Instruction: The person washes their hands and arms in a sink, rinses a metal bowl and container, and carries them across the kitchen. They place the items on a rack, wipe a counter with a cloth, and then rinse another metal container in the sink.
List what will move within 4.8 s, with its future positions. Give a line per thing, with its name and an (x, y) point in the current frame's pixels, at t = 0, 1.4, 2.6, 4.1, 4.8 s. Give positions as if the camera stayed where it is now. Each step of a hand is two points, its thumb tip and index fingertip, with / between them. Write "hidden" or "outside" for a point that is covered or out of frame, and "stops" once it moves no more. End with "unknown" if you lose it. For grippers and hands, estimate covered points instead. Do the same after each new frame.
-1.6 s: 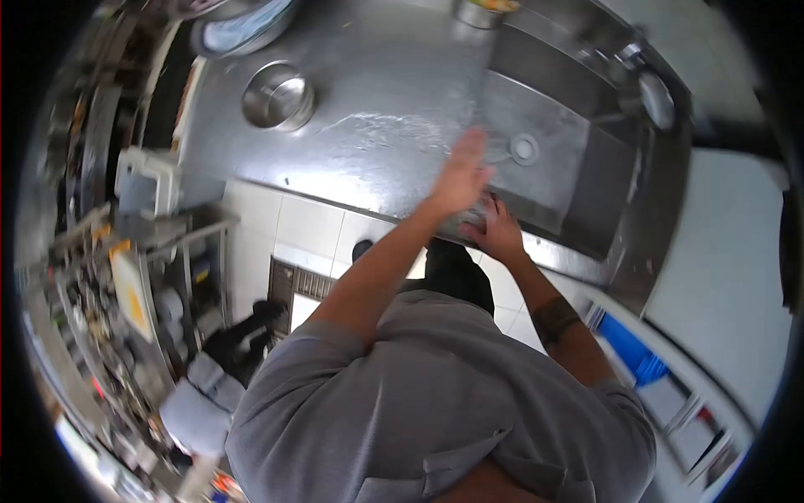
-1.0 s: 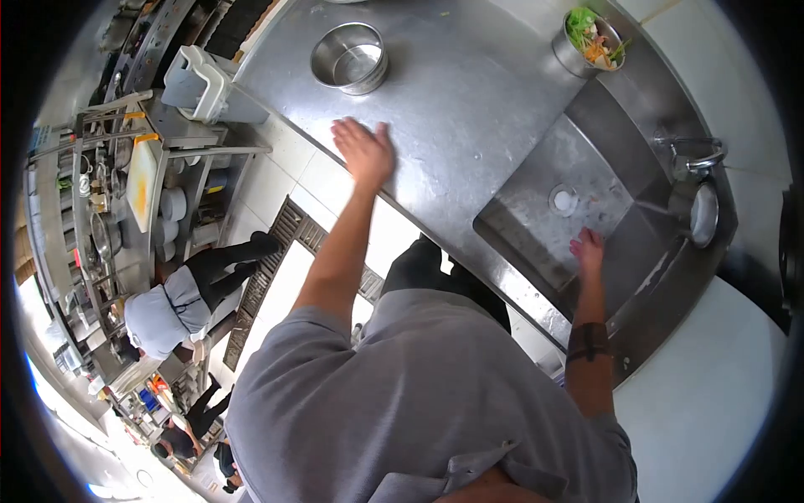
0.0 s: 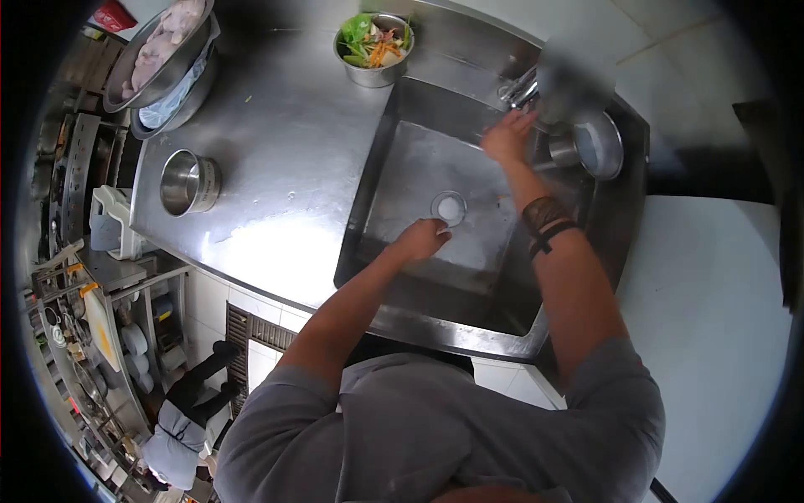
left hand: (449, 227)/(445, 223) (441, 154)/(437, 145) (357, 196)/(361, 166) stops
right hand: (485, 124)/(515, 105) (447, 108)/(444, 112) (544, 140)/(547, 143) (491, 208)/(504, 202) (399, 251)/(383, 241)

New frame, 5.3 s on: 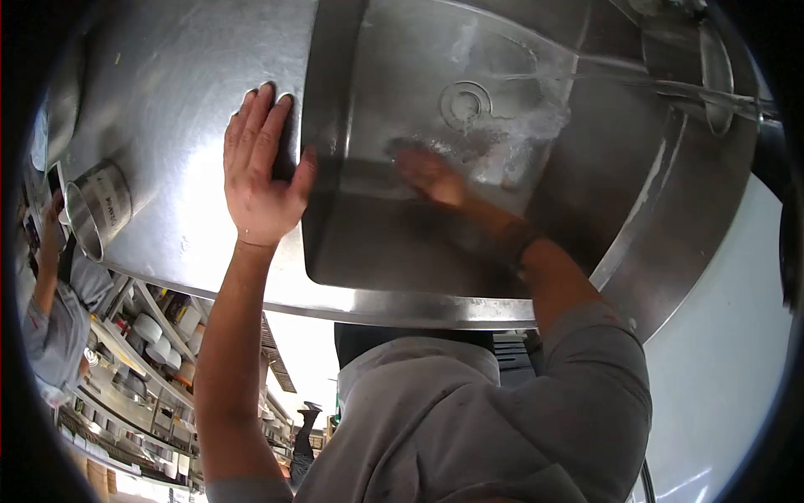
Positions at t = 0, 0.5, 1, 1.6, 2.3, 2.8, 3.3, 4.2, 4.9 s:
steel container with white label: (98, 209) (98, 209) (98, 209) (98, 209) (98, 209) (98, 209) (98, 209) (436, 87) (593, 64)
right hand: (417, 173)/(403, 154) (482, 96)/(495, 75) (471, 97)/(488, 83) (468, 114)/(463, 118) (679, 21)/(656, 11) outside outside (608, 197)/(656, 46) (604, 144)/(612, 136)

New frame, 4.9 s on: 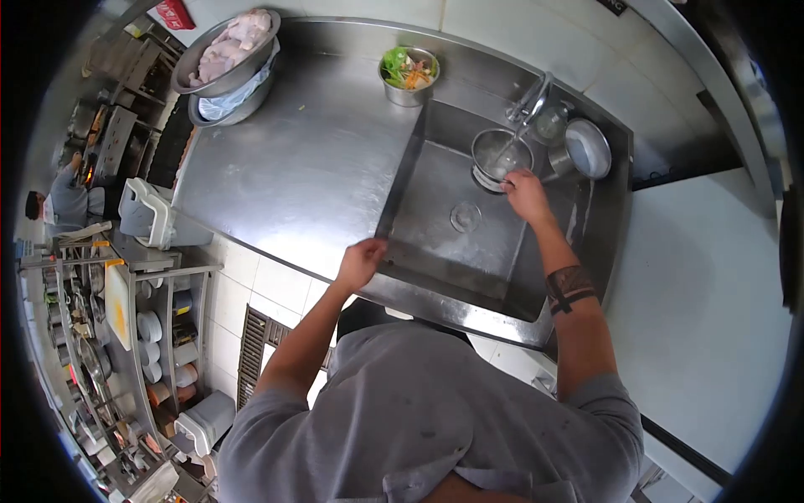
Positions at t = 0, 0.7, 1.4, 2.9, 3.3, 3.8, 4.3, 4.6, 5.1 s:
steel container with white label: (501, 160) (492, 146) (496, 155) (167, 175) (230, 140) (410, 166) (482, 134) (475, 127) (380, 134)
left hand: (385, 245)/(384, 241) (288, 273)/(292, 269) (284, 288)/(288, 283) (221, 131)/(213, 119) (285, 123)/(279, 103) (388, 168)/(407, 151) (418, 166)/(422, 147) (406, 165)/(413, 149) (232, 202)/(224, 174)
right hand: (503, 181)/(506, 179) (492, 165)/(500, 159) (496, 170)/(504, 164) (178, 166)/(189, 164) (250, 122)/(262, 132) (449, 155)/(450, 169) (480, 147)/(494, 154) (481, 138)/(494, 146) (399, 158)/(416, 161)

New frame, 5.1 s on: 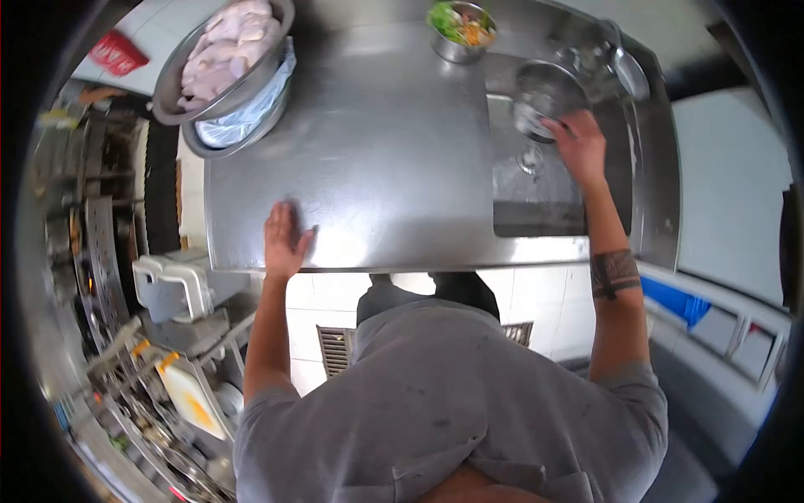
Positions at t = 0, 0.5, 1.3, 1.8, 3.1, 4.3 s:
steel container with white label: (549, 101) (313, 232) (520, 156) (472, 93) (469, 52) (469, 52)
plain steel container for vegetable scraps: (462, 31) (462, 31) (464, 30) (392, 41) (165, 234) (167, 307)
left hand: (309, 228)/(286, 200) (326, 250)/(325, 221) (454, 36)/(444, 41) (375, 53)/(372, 57) (216, 308)/(225, 305) (252, 390)/(260, 390)
right hand: (545, 121)/(561, 122) (327, 228)/(344, 229) (525, 165)/(540, 170) (483, 122)/(491, 117) (149, 244)/(146, 249) (169, 313)/(157, 298)

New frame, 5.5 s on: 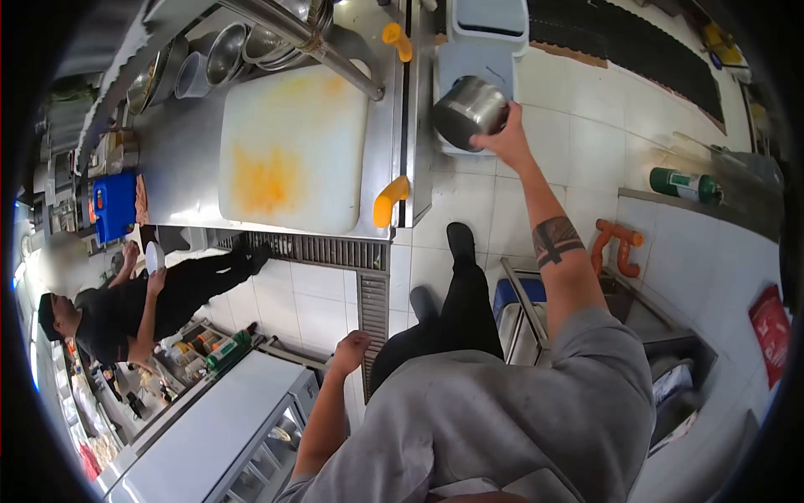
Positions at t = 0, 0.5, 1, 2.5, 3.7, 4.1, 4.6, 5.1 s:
plain steel container for vegetable scraps: (470, 112) (501, 362) outside (548, 496) (534, 492) (537, 491) (530, 479) (546, 483)
pale blue-grey scrubbing cloth: hidden hidden hidden (549, 502) (534, 483) (536, 475) (539, 488) (543, 493)
left hand: (369, 336)/(366, 334) (401, 340)/(406, 333) (450, 418)/(453, 414) (558, 500)/(563, 490) (545, 496)/(543, 486) (550, 493)/(548, 485) (534, 478)/(535, 474) (546, 480)/(546, 478)
right hand: (478, 132)/(503, 102) (509, 371)/(510, 392) (520, 500)/outside outside (526, 494)/(532, 490) (536, 483)/(539, 480) (545, 496)/(545, 488) (544, 501)/(544, 495)

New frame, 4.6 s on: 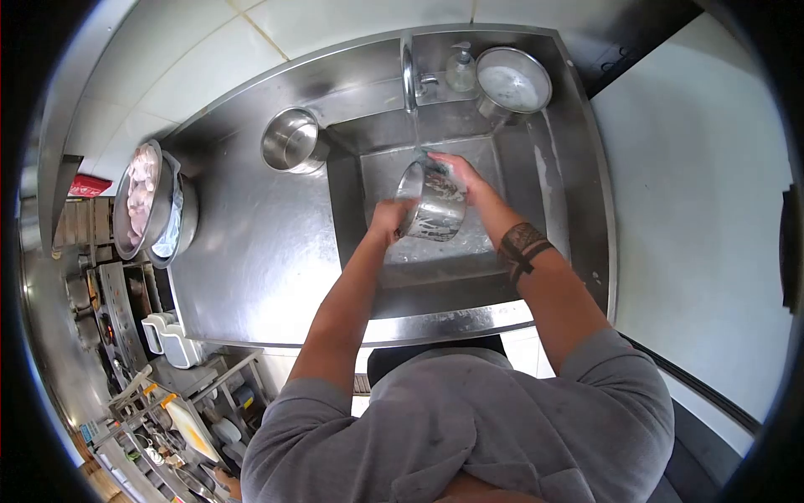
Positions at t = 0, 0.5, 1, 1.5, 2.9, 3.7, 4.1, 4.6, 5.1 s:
plain steel container for vegetable scraps: (431, 200) (423, 163) (416, 135) (426, 172) (402, 159) (415, 167) (434, 169) (441, 158) (424, 169)
pale blue-grey scrubbing cloth: (442, 170) (472, 141) (495, 132) (506, 81) stops
left hand: (412, 201)/(414, 199) (403, 174)/(404, 175) (401, 152)/(405, 152) (408, 165)/(409, 166) (369, 152)/(389, 153) (431, 130)/(432, 125) (417, 120)/(425, 118) (442, 138)/(441, 134) (392, 131)/(398, 135)
right hand: (431, 154)/(420, 164) (467, 135)/(469, 137) (482, 129)/(484, 126) (373, 122)/(372, 130) (390, 142)/(399, 141) (403, 148)/(406, 137) (399, 155)/(410, 141) (356, 179)/(363, 179) (383, 136)/(403, 134)

